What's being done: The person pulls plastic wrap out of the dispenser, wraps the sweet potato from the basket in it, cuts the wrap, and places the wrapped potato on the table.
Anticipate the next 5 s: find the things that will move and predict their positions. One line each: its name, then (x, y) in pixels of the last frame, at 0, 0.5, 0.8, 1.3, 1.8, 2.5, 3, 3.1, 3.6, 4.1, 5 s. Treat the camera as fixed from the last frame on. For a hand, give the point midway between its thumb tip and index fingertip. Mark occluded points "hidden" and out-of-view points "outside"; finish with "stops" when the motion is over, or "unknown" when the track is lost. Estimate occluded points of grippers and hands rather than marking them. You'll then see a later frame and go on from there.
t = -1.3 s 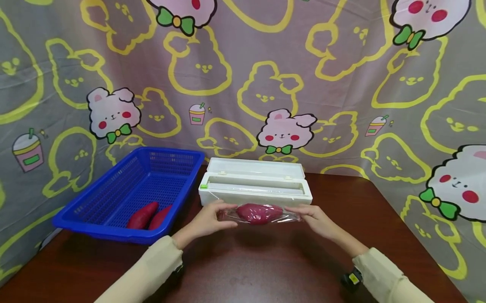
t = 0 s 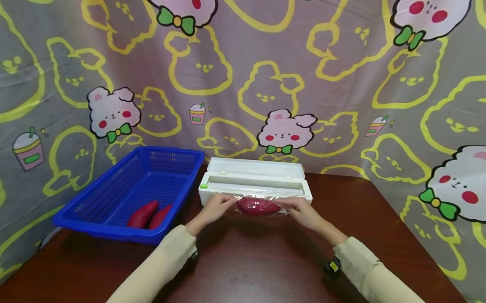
sweet potato in plastic wrap: (258, 206) (258, 211) (257, 213) (255, 215) (255, 217) (251, 218) (256, 217) stops
left hand: (235, 205) (238, 208) (238, 211) (238, 212) (220, 185) (208, 182) stops
right hand: (278, 205) (275, 207) (274, 212) (272, 213) (271, 215) (267, 212) (238, 188) (233, 184) (211, 178) (208, 181) (205, 185)

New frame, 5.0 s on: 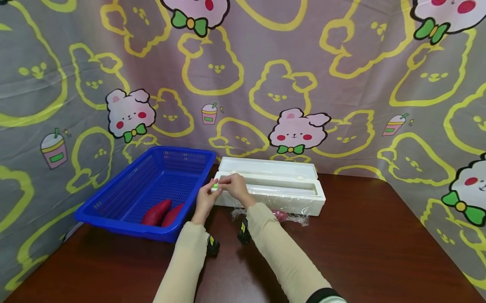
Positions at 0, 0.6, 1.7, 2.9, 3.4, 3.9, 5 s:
green cutter slider: (216, 186) (218, 186) (234, 187) (286, 191) (295, 191) hidden (316, 195)
right hand: (217, 184) (217, 186) (236, 188) (288, 190) (299, 191) unknown

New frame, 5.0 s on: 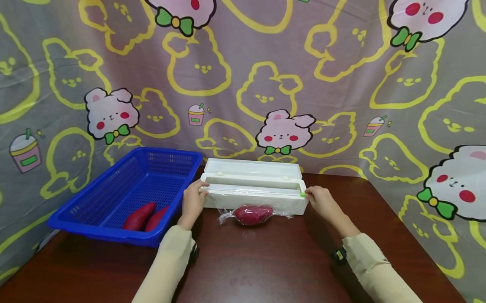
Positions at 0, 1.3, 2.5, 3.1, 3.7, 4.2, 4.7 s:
sweet potato in plastic wrap: (253, 215) (253, 215) (257, 233) (253, 231) (259, 254) (262, 250) (262, 239)
left hand: (208, 189) (216, 205) (243, 225) (247, 232) (242, 259) (238, 258) (243, 246)
right hand: (306, 195) (290, 212) (278, 219) (260, 233) (272, 258) (275, 251) (274, 233)

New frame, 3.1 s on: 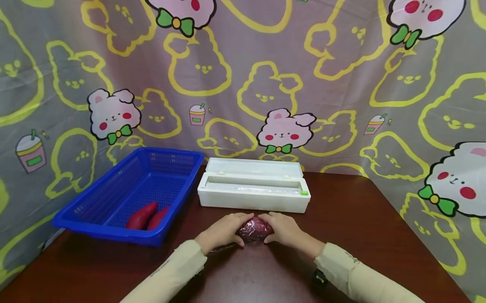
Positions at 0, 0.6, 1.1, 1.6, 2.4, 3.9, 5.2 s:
sweet potato in plastic wrap: (254, 229) (260, 251) (262, 247) (262, 236) (264, 233) (322, 193) (339, 201)
left hand: (249, 231) (244, 257) (240, 256) (245, 244) (254, 235) (256, 235) (257, 239)
right hand: (261, 231) (273, 256) (276, 249) (276, 231) (271, 233) (332, 200) (343, 208)

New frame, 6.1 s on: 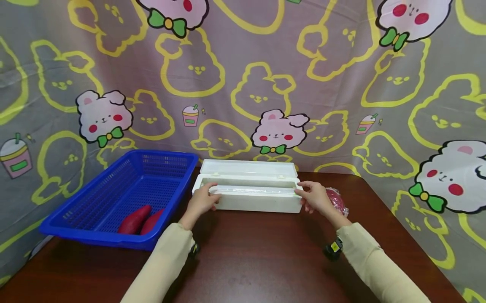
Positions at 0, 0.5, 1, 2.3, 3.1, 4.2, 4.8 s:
clear plastic wrap sheet: (252, 190) (251, 190) (253, 191) (252, 185) (251, 182) (253, 182) (254, 178)
left hand: (220, 190) (213, 187) (215, 190) (213, 186) (213, 179) (212, 173) (211, 169)
right hand: (297, 188) (289, 188) (289, 193) (288, 184) (288, 179) (290, 174) (293, 171)

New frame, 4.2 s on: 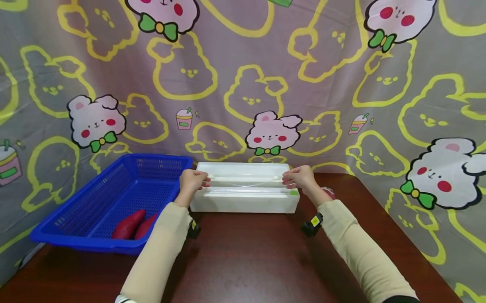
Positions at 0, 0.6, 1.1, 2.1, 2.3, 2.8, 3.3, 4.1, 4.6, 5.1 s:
clear plastic wrap sheet: (247, 183) (248, 179) (247, 178) (247, 174) (247, 173) (247, 171) (247, 168) (248, 164) (247, 162) (247, 159)
left hand: (207, 175) (205, 172) (205, 169) (205, 161) (204, 160) (204, 156) (205, 152) (204, 145) (204, 140) (204, 136)
right hand: (284, 174) (287, 171) (288, 170) (289, 164) (289, 162) (290, 159) (291, 156) (293, 148) (294, 143) (294, 139)

